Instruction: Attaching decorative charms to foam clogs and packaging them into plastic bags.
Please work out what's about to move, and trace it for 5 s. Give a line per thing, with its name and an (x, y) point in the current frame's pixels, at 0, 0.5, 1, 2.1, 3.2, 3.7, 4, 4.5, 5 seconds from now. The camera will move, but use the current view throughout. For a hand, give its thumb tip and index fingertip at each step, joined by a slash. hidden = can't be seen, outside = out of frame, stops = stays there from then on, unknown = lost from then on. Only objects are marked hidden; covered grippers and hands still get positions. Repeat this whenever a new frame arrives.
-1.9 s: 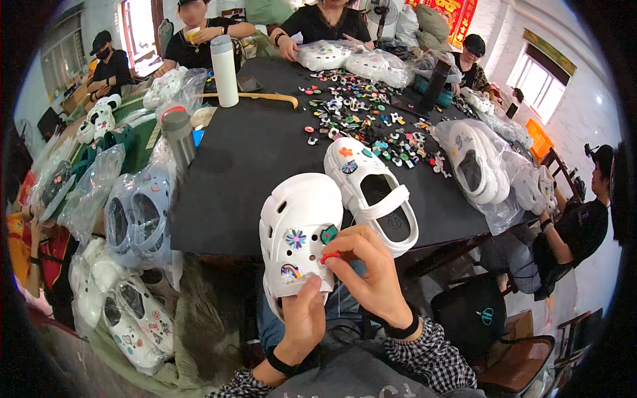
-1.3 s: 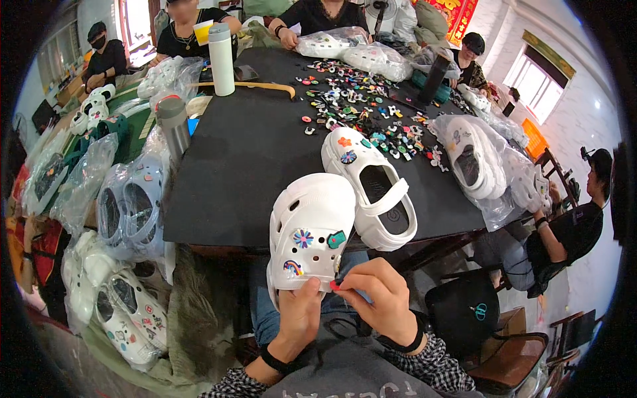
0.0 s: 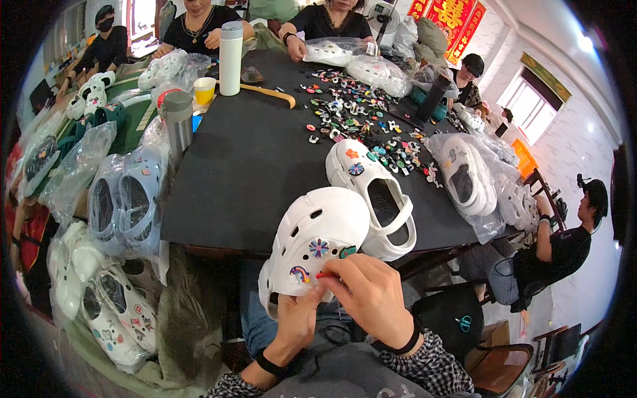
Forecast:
white clog with rainbow charm: (313, 244) (317, 250) (314, 248) (294, 247) (289, 250) (284, 233) (240, 201) (237, 193) (231, 203)
white clog with orange star charm: (371, 197) (371, 197) (371, 197) (371, 197) (371, 197) (366, 190) (376, 198) (359, 205) (321, 213)
round red charm with white lettering: (322, 276) (335, 279) (320, 279) (318, 272) (318, 271) (281, 236) (256, 184) (238, 162) (237, 162)
left hand: (322, 285)/(312, 258) (329, 293)/(324, 272) (323, 286)/(311, 263) (310, 278)/(294, 256) (308, 293)/(296, 270) (293, 277)/(287, 254) (273, 238)/(264, 213) (240, 214)/(231, 196) (322, 272)/(316, 224)
right hand: (329, 280)/(334, 268) (340, 284)/(347, 274) (331, 288)/(333, 276) (317, 269)/(302, 213) (316, 261)/(295, 210) (371, 256)/(381, 192) (409, 263)/(419, 226) (356, 278)/(355, 264) (311, 314)/(307, 305)

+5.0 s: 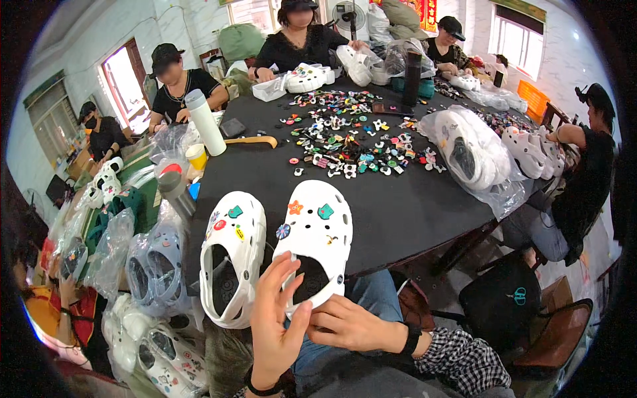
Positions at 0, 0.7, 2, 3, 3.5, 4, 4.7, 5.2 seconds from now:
white clog with orange star charm: (313, 244) (313, 244) (318, 250) (324, 249) stops
small red charm: hidden hidden (358, 147) (349, 175) (361, 208) (340, 245) (358, 207) (322, 164)
left hand: (303, 303)/(289, 263) (284, 288)/(300, 261) (308, 274)/(310, 260) (319, 273)/(308, 253) (316, 273)/(313, 254) (317, 271)/(314, 251) (324, 274)/(322, 256) (321, 285)/(316, 270)
right hand: (322, 337)/(314, 330) (323, 336)/(318, 331) (358, 150)/(359, 145) (354, 172)/(351, 171) (367, 206)/(360, 201) (343, 251)/(340, 240) (354, 214)/(354, 205) (326, 160)/(320, 159)

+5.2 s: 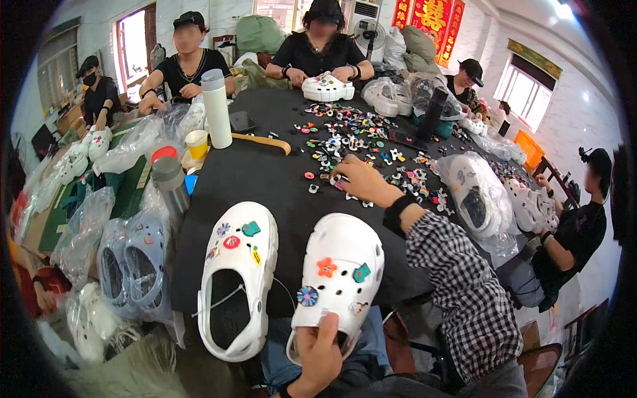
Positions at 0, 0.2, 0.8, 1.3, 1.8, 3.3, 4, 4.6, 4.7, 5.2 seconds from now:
white clog with orange star charm: (336, 284) (347, 287) (344, 285) (339, 288) (342, 286) (336, 297) (337, 288) (325, 243) (318, 238) (310, 249)
round pink charm: (310, 175) (313, 175) (350, 183) (401, 274) (359, 307) (347, 308) (347, 265) (336, 214) (329, 207) (321, 208)
left hand: (334, 317)/(327, 299) (348, 325)/(341, 305) (338, 316)/(334, 301) (330, 308)/(326, 290) (334, 316)/(327, 295) (330, 317)/(328, 306) (350, 353)/(360, 325) (348, 306)/(369, 288) (370, 323)/(387, 304) (447, 383)/(462, 372)
right hand: (344, 180)/(338, 177) (315, 175)/(309, 170) (349, 183)/(347, 181) (396, 273)/(397, 259) (359, 308)/(364, 296) (349, 302)/(325, 268) (342, 266)/(331, 221) (306, 184)/(326, 175) (311, 182)/(332, 174) (329, 189)/(337, 172)

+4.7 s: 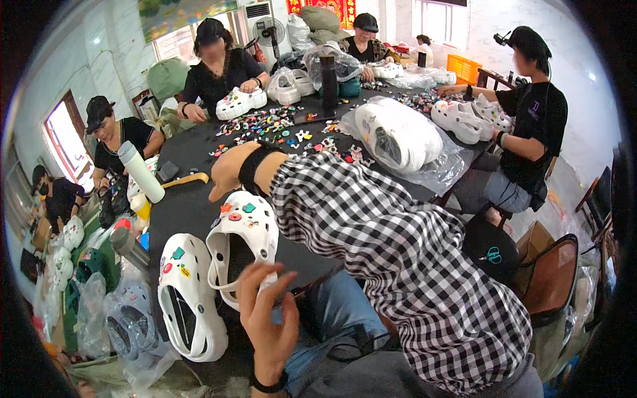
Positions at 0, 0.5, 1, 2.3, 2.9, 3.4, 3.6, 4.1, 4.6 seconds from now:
white clog with orange star charm: (242, 244) (241, 255) (239, 264) (246, 274) (237, 268) (242, 263) (236, 260) (231, 251) (232, 254)
round pink charm: (235, 216) (232, 219) hidden hidden hidden hidden hidden (224, 220) (221, 235)
left hand: (291, 301)/(291, 279) (363, 344)/(368, 331) (365, 352)/(378, 339) (389, 368)/(405, 358) (372, 389)/(389, 378) (373, 379)/(391, 365) (340, 362)/(350, 343) (193, 361)/(173, 349) (224, 335)/(186, 322)
right hand: (210, 203)/(230, 187) (230, 201)/(234, 183) (211, 202)/(206, 183) (213, 197)/(211, 190) (217, 194)/(215, 188) (211, 220)/(214, 209) (216, 223)/(217, 218) (228, 303)/(200, 271) (233, 330)/(208, 315)

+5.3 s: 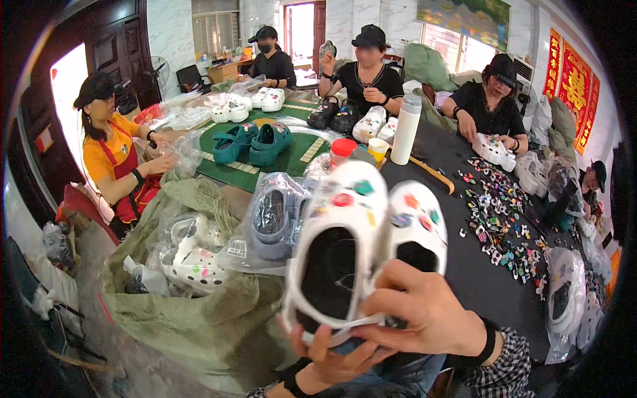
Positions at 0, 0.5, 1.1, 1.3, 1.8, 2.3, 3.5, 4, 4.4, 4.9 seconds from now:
white clog with rainbow charm: (333, 254) (215, 198) (247, 163) stops
white clog with orange star charm: (411, 244) (273, 177) (289, 157) stops
round red charm with white lettering: (341, 200) (198, 162) hidden hidden hidden hidden hidden hidden hidden hidden
round pink charm: (425, 222) (258, 142) hidden hidden hidden hidden hidden hidden hidden hidden
pair of blue clogs: (276, 219) (276, 219) (276, 219) (294, 211) (280, 222) (378, 243) (443, 258) (448, 258) (444, 256) (438, 256)
clear plastic bag with barcode label: (269, 229) (269, 229) (269, 229) (287, 221) (271, 222) (378, 255) (447, 276) (448, 277) (445, 273) (433, 273)
left hand: (390, 350)/(377, 335) (288, 248)/(247, 234) (274, 234)/(266, 216) (267, 237)/(262, 223) (290, 276)/(244, 247) (378, 334)/(340, 301) (393, 356)/(412, 349) (389, 372)/(395, 367) (385, 368)/(388, 367) (349, 348)/(347, 346)
right hand: (364, 331)/(370, 311) (247, 226)/(238, 211) (291, 242)/(287, 220) (295, 258)/(278, 231) (266, 211)/(268, 202) (386, 330)/(390, 309) (520, 296)/(520, 288) (404, 379)/(401, 371) (418, 369)/(415, 359) (488, 321)/(495, 315)

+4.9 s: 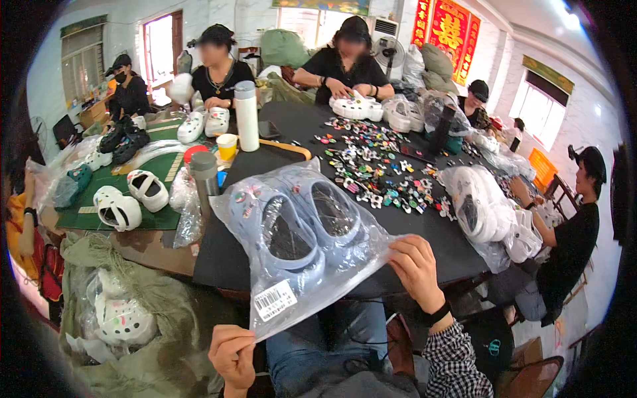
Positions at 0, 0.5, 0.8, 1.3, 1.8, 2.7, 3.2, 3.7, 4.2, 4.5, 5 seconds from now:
pair of blue clogs: (294, 224) (304, 225) (305, 225) (301, 227) (301, 226) (326, 267) (341, 284) (361, 294) (405, 253) (427, 236) (404, 249)
clear plastic bag with barcode label: (294, 242) (307, 245) (309, 245) (307, 244) (307, 246) (329, 261) (333, 274) (332, 283) (289, 259) (240, 256) (90, 148)
left hand: (254, 339)/(249, 338) (240, 337)/(238, 335) (253, 340)/(247, 333) (261, 336)/(255, 325) (289, 340)/(287, 335) (322, 347)/(328, 336) (239, 273)/(231, 248) (230, 257)/(240, 255) (150, 244)/(157, 232) (129, 250)/(138, 235) (62, 206)/(59, 177)
right hand: (391, 261)/(393, 254) (409, 255)/(414, 249) (404, 268)/(406, 259) (328, 319)/(316, 300) (327, 296)/(330, 264) (361, 304)/(374, 284) (399, 323)/(395, 309) (423, 303)/(419, 300) (454, 263)/(468, 262) (470, 254)/(484, 260) (444, 253)/(459, 260)

